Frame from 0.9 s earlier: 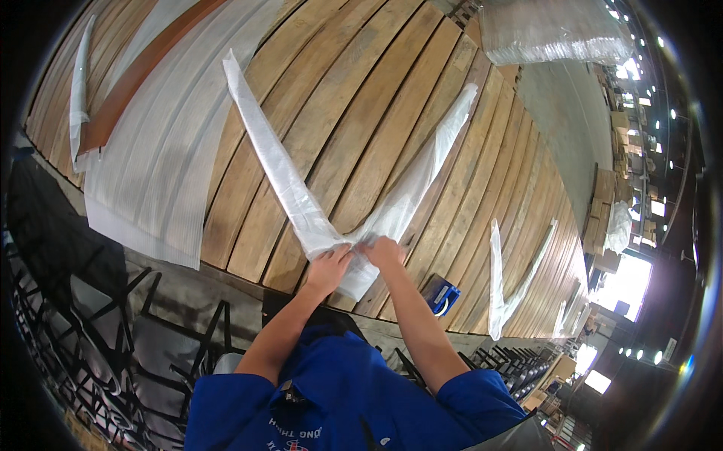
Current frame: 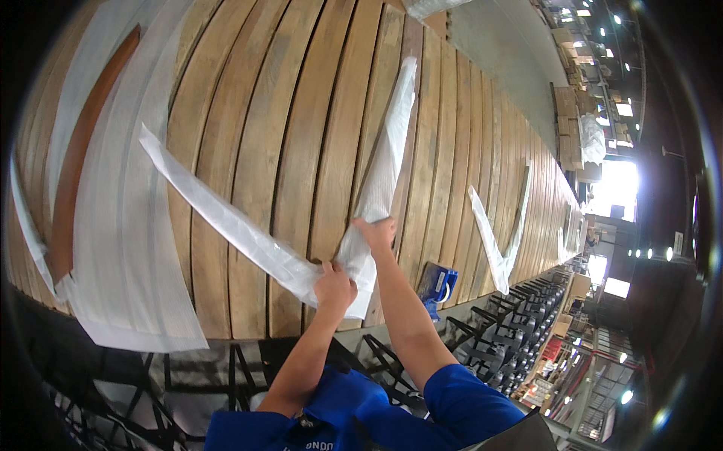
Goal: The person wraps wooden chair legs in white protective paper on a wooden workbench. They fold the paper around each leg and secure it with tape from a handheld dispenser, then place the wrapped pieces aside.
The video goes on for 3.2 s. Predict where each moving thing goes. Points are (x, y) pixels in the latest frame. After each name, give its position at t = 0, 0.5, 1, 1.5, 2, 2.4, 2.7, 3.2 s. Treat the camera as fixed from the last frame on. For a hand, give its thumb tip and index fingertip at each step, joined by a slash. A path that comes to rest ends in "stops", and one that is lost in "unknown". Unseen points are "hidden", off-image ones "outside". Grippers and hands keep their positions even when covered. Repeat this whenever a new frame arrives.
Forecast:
V-shaped chair leg wrapped in white paper: (345, 276) (328, 308) (431, 388) (501, 400) (495, 372) (508, 322) (512, 282) (514, 273)
left hand: (348, 281)/(333, 266) (260, 261)/(241, 250) (414, 358)/(392, 330) (525, 362)/(526, 333) (491, 319)/(490, 300) (496, 285)/(489, 270) (493, 251)/(486, 240) (460, 300)/(456, 285)
right hand: (355, 220)/(388, 216) (355, 243)/(392, 240) (486, 344)/(496, 335) (508, 399)/(509, 402) (521, 359)/(528, 365) (525, 294)/(529, 294) (525, 256)/(528, 254) (511, 249)/(517, 242)

